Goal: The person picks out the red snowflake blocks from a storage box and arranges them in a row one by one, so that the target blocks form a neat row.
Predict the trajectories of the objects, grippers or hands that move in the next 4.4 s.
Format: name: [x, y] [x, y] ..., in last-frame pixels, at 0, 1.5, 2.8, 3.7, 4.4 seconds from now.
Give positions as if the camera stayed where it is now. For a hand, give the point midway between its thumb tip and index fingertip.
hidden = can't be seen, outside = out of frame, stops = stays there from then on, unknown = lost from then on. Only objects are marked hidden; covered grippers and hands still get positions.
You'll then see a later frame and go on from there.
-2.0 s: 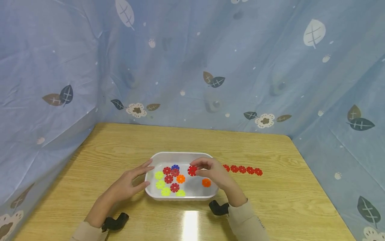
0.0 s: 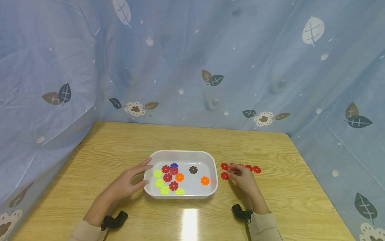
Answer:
red snowflake block: [173, 185] [173, 185] [172, 185] [178, 174] [220, 164]
right hand: [230, 171] [175, 176] [173, 188] [180, 175] [221, 165]

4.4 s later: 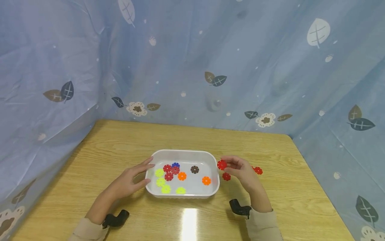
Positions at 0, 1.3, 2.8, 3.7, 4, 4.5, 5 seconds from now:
red snowflake block: [222, 165] [236, 177] stops
right hand: [223, 165] [240, 176] [179, 165] [174, 171] stops

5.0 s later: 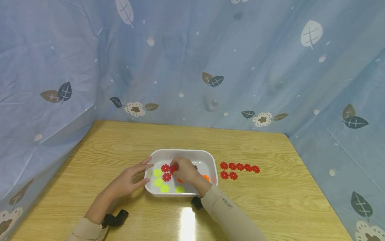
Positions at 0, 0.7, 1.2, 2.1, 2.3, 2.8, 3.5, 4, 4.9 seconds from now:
red snowflake block: [173, 169] [180, 161] [206, 159] [242, 174] stops
right hand: [173, 172] [180, 162] [207, 159] [244, 173] [245, 175] [247, 176] [242, 164] [215, 167] [171, 169]

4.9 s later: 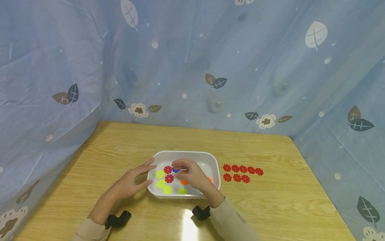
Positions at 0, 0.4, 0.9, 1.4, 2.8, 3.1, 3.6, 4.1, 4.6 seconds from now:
red snowflake block: [169, 179] [169, 179] [169, 179] [169, 178] [179, 171] [197, 166] [230, 164] [251, 170] [254, 177]
right hand: [174, 170] [168, 171] [167, 178] [169, 181] [180, 171] [198, 167] [232, 164] [254, 170] [258, 178]

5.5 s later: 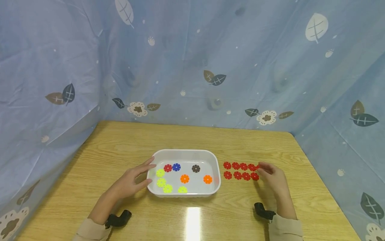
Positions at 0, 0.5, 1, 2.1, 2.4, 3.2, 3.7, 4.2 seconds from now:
right hand: [260, 166] [240, 164] [209, 168] [167, 164] [167, 166] [168, 173] [168, 173] [169, 169]

